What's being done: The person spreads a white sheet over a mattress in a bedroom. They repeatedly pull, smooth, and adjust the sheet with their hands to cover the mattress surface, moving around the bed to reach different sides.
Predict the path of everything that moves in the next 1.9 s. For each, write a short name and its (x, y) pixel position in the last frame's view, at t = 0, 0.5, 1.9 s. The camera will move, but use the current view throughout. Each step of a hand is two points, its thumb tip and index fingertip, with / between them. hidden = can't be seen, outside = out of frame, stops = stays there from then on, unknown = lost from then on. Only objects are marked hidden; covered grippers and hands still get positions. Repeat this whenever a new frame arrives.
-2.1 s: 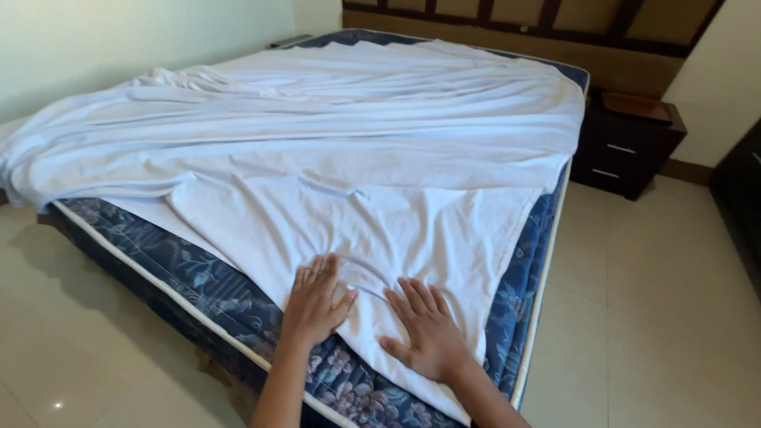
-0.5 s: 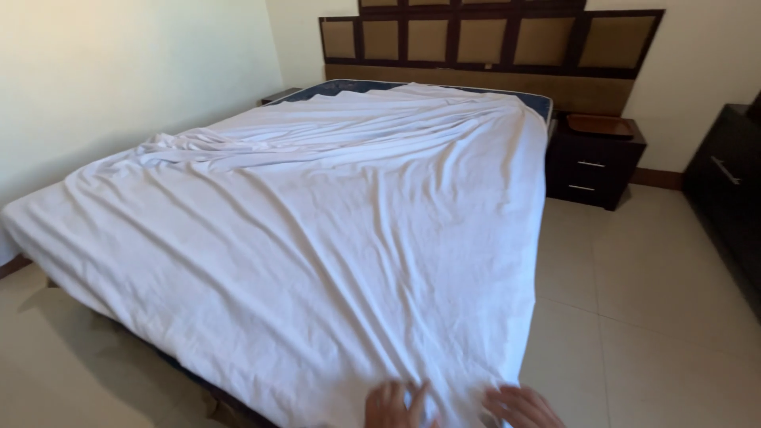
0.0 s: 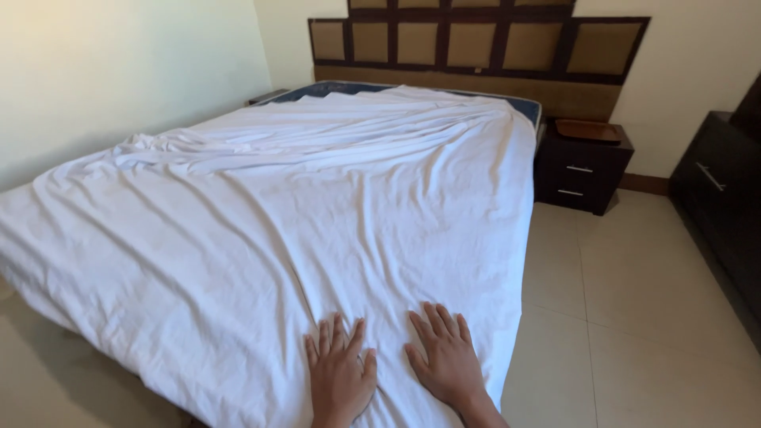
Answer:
left hand: (373, 350)/(359, 315) (370, 347)/(365, 329) (357, 357)/(341, 321)
right hand: (409, 346)/(413, 310) (421, 331)/(415, 315) (421, 356)/(428, 316)

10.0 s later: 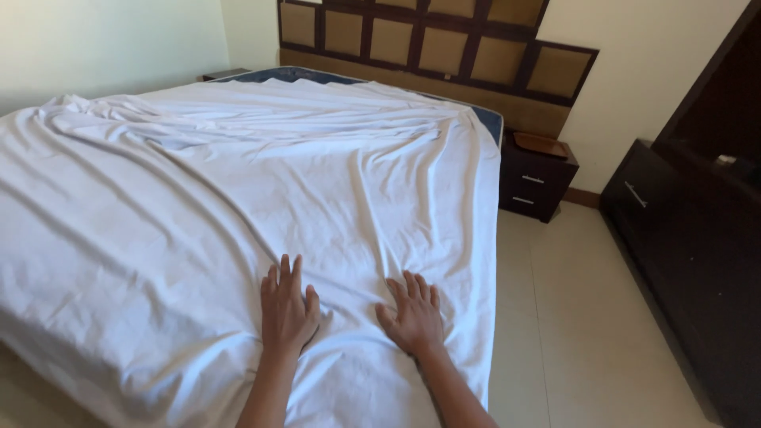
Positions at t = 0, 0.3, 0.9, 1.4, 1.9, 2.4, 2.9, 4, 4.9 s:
white bed sheet: (291, 178) (290, 181) (283, 185) (279, 191) (274, 174) (288, 185) (284, 194) (289, 184) (283, 179)
left hand: (311, 293)/(298, 262) (292, 309)/(276, 279) (351, 409)/(344, 378) (344, 373)/(331, 353) (357, 311)/(341, 286) (379, 352)/(370, 319) (395, 415)/(400, 386) outside/(403, 409) (296, 363)/(287, 324)
right hand: (380, 308)/(392, 280) (375, 315)/(390, 284) (391, 414)/(397, 369) (397, 391)/(403, 351) (404, 309)/(413, 283) (409, 303)/(417, 273) (442, 306)/(441, 301) (414, 388)/(434, 345) (438, 393)/(453, 349)

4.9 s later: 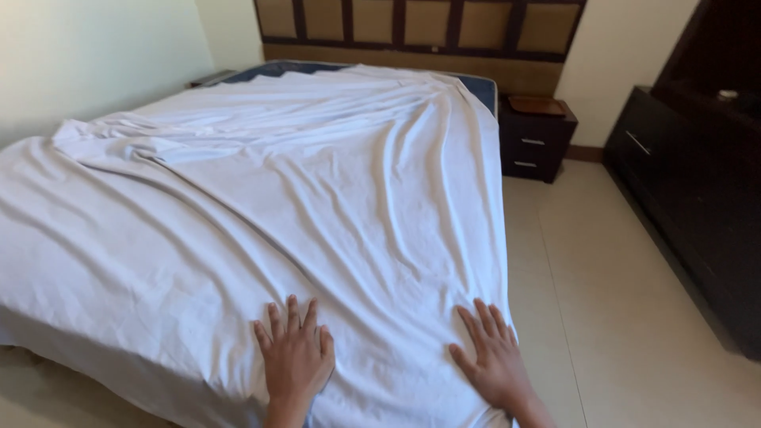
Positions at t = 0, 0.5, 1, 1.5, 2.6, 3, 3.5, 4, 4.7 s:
white bed sheet: (291, 172) (258, 181) (284, 202) (269, 186) (277, 186) (283, 174) stops
left hand: (323, 329)/(311, 297) (328, 341)/(316, 305) (322, 355)/(311, 326) (332, 361)/(309, 316) (324, 341)/(303, 327) (352, 293)/(335, 290) (365, 37)/(343, 48) outside outside
right hand: (453, 347)/(464, 308) (452, 350)/(459, 314) (467, 385)/(478, 358) (437, 398)/(470, 357) (377, 348)/(401, 311) (434, 254)/(454, 223) outside outside outside

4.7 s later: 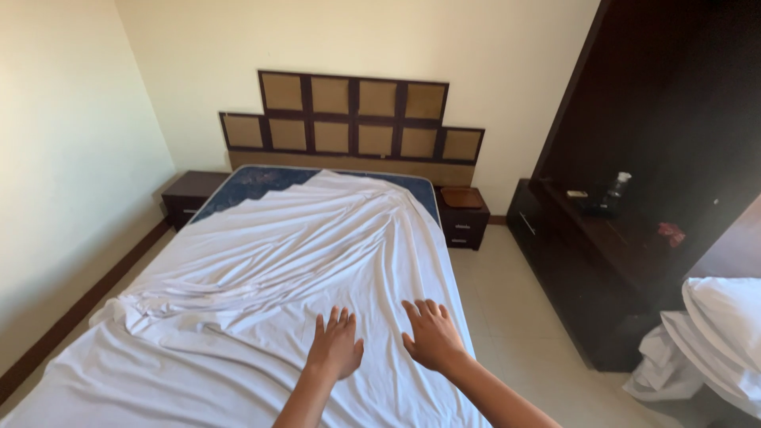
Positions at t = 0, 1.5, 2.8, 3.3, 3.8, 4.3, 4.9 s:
left hand: (358, 340)/(348, 314) (220, 329)/(225, 319) (106, 322)/(109, 313) (85, 307)/(91, 299) (28, 299)/(35, 290) (18, 289)/(24, 279) (5, 279)/(11, 270)
right hand: (405, 335)/(408, 301) (259, 321)/(285, 304) (121, 306)/(152, 278) (96, 287)/(129, 263) (53, 283)/(88, 260) (12, 286)/(40, 258) (19, 275)/(48, 249)

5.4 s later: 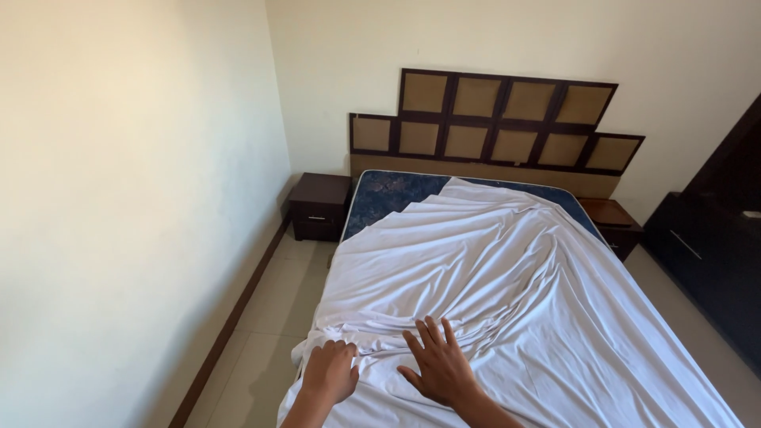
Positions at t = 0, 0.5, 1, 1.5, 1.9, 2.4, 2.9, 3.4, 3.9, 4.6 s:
left hand: (355, 368)/(354, 357) (407, 365)/(403, 346) (482, 372)/(467, 342) (498, 388)/(479, 356) (491, 379)/(473, 348) (542, 347)/(518, 320) (602, 373)/(572, 347) (592, 393)/(563, 365) (636, 404)/(606, 374) outside
right hand: (399, 369)/(411, 332) (458, 374)/(470, 339) (542, 372)/(549, 335) (568, 384)/(575, 346) (560, 380)/(565, 341) (617, 338)/(615, 302) (672, 356)/(659, 319) (692, 384)/(680, 348) outside/(754, 365) outside

